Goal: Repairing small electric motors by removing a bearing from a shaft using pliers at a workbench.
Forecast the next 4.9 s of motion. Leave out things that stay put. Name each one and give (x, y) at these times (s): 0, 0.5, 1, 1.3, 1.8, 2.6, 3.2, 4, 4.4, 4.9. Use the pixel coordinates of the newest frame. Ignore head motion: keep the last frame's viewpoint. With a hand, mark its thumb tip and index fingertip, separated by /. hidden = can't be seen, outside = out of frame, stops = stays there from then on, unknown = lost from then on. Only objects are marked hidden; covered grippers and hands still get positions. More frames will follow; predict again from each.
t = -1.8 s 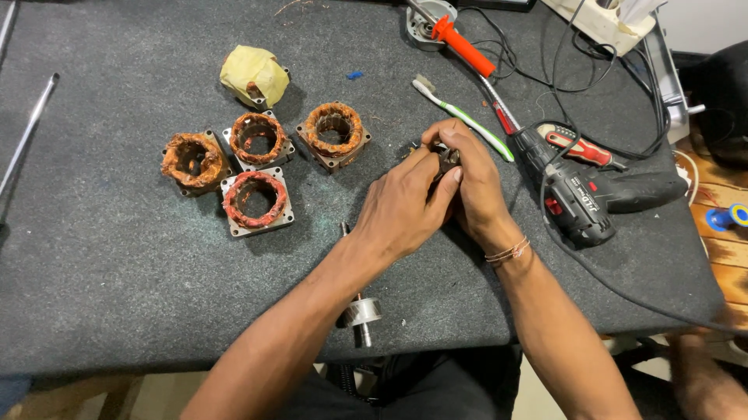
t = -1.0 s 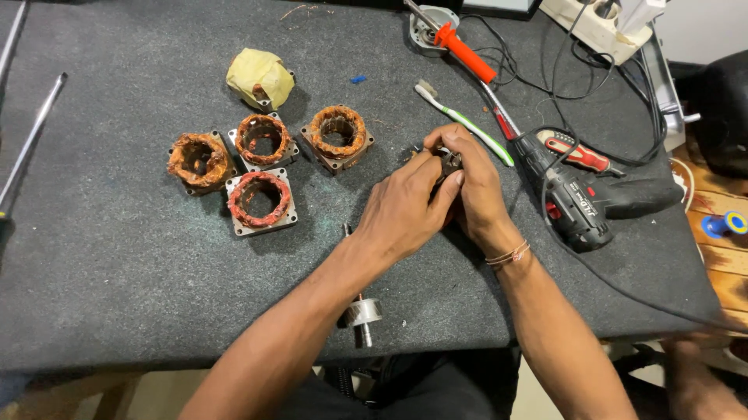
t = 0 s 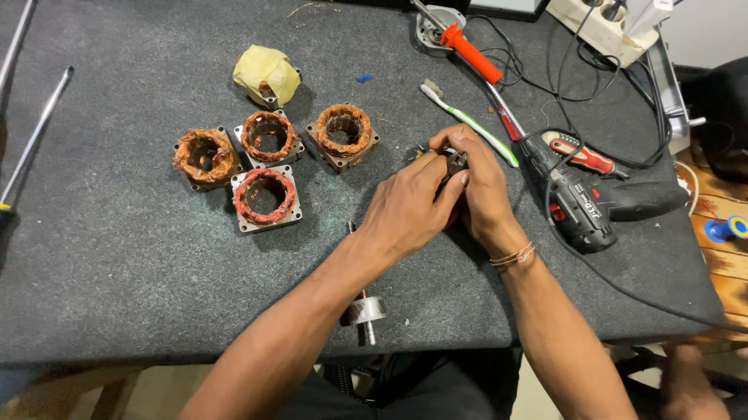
orange-handled pliers: hidden hidden (449, 211) (452, 210) (450, 208) (451, 195) (451, 199) (454, 209) (451, 201) (441, 186)
small round metal bearing assembly: (455, 159) (455, 159) (460, 160) (462, 158) (454, 158) (481, 148) (465, 155) (460, 164) (448, 160) (431, 152)
left hand: (463, 175)/(440, 187) (463, 175)/(441, 188) (460, 173)/(438, 189) (462, 173)/(438, 191) (456, 177)/(438, 190) (456, 166)/(439, 184) (463, 177)/(457, 208) (460, 190)/(450, 211) (454, 174)/(445, 199) (440, 153)/(443, 177)
right hand: (454, 136)/(432, 144) (457, 136)/(437, 144) (468, 133)/(451, 143) (466, 132)/(448, 148) (460, 141)/(439, 146) (511, 113)/(473, 121) (483, 133)/(451, 137) (496, 140)/(462, 148) (476, 135)/(457, 146) (434, 164)/(429, 130)

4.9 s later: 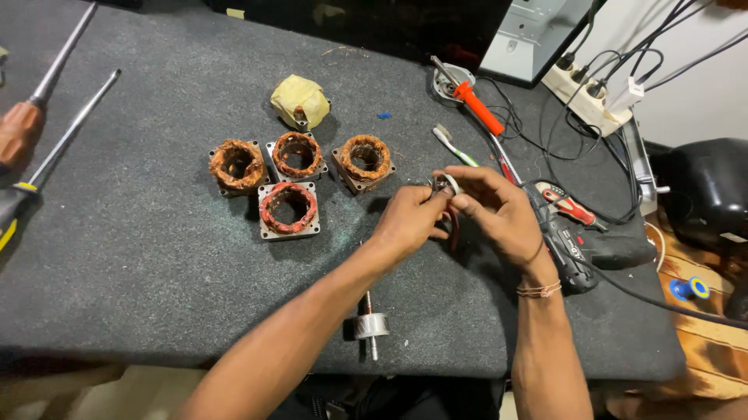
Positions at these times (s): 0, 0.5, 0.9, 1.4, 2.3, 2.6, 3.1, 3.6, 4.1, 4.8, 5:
orange-handled pliers: (449, 218) (458, 230) (452, 231) (449, 230) (441, 216) (441, 226) (443, 228) (448, 226) (447, 227) (443, 234) (439, 232)
small round metal bearing assembly: (446, 186) (461, 188) (458, 188) (462, 189) (464, 191) (478, 184) (473, 184) (471, 184) (461, 187) (453, 195) (450, 193)
left hand: (451, 189)/(451, 210) (468, 204)/(466, 219) (464, 203)/(462, 218) (462, 210)/(464, 226) (462, 214)/(438, 244) (464, 223)/(458, 243) (461, 214)/(448, 229) (462, 214)/(456, 224) (462, 214)/(459, 221) (457, 217)/(458, 232) (456, 216)/(456, 232)
right hand: (449, 197)/(446, 167) (473, 190)/(463, 171) (467, 184)/(455, 170) (475, 181)/(459, 171) (479, 177)/(454, 172) (500, 176)/(471, 170) (488, 178)/(463, 171) (483, 180)/(463, 170) (469, 190)/(457, 174) (458, 192)/(445, 183) (459, 193)/(444, 185)

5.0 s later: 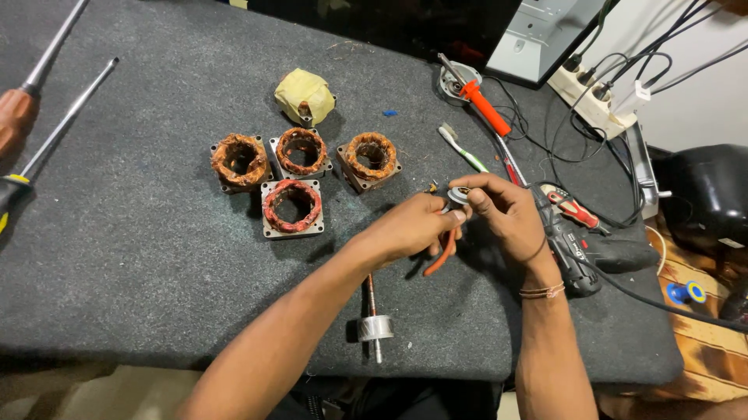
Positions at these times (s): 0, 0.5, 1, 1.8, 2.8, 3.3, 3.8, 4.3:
orange-handled pliers: (445, 234) (440, 232) (438, 230) (436, 229) (437, 227) (435, 201) stops
left hand: (463, 218)/(462, 235) (462, 215)/(458, 234) (458, 212)/(453, 231) (457, 211)/(453, 231) (453, 210)/(452, 228) (444, 192)/(441, 211) (443, 202)/(436, 214) (447, 206)/(440, 226)
right hand: (467, 195)/(452, 187) (474, 180)/(456, 178) (483, 171)/(459, 177) (461, 179)/(446, 183) (471, 177)/(451, 180) (462, 188)/(449, 173) (448, 196)/(443, 174) (448, 192)/(444, 173)

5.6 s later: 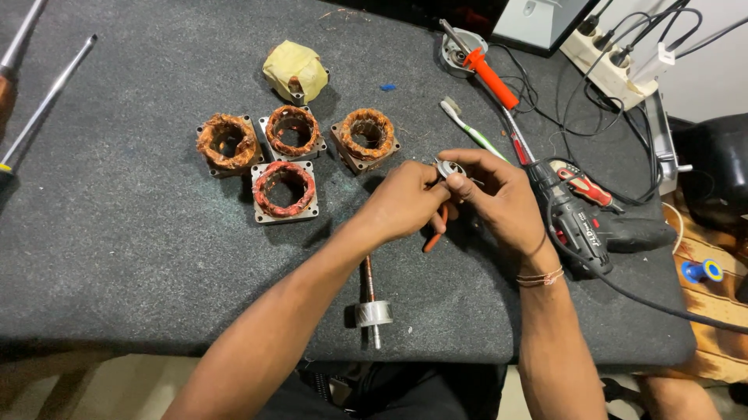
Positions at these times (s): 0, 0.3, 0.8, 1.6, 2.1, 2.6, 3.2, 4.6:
orange-handled pliers: (441, 213) (440, 214) (440, 215) (441, 211) (440, 213) (444, 211) (451, 203) (452, 201)
small round metal bearing assembly: (450, 170) (450, 171) (450, 174) (452, 163) (453, 165) (452, 160) (457, 157) (463, 151)
left hand: (450, 190)/(455, 203) (449, 191)/(453, 208) (448, 187)/(451, 204) (454, 183)/(458, 196) (452, 183)/(459, 195) (455, 176)/(458, 191) (452, 179)/(455, 183) (462, 155)/(470, 165)
right hand: (446, 176)/(442, 154) (444, 176)/(442, 155) (444, 176)/(439, 156) (463, 165)/(446, 152) (463, 170)/(444, 150) (466, 161)/(439, 147) (460, 170)/(445, 138) (472, 160)/(456, 134)

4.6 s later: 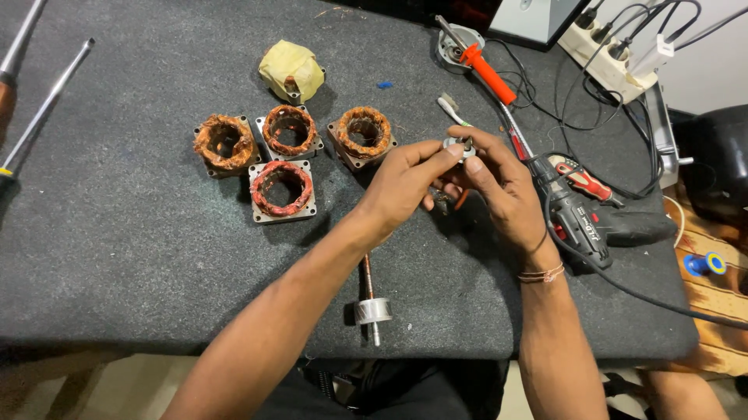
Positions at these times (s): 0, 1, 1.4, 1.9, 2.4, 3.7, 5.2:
small round metal bearing assembly: (459, 148) (461, 149) (462, 148) (460, 148) (466, 151) (444, 148) (435, 158)
left hand: (459, 153)/(467, 163) (457, 158)/(468, 157) (463, 155)/(471, 155) (467, 154)/(472, 163) (467, 142)/(471, 163) (441, 138)/(454, 129) (453, 147)/(460, 142)
right hand: (468, 158)/(452, 131) (470, 156)/(457, 128) (477, 154)/(465, 129) (478, 154)/(465, 126) (485, 151)/(462, 182) (456, 160)/(436, 183) (447, 168)/(443, 187)

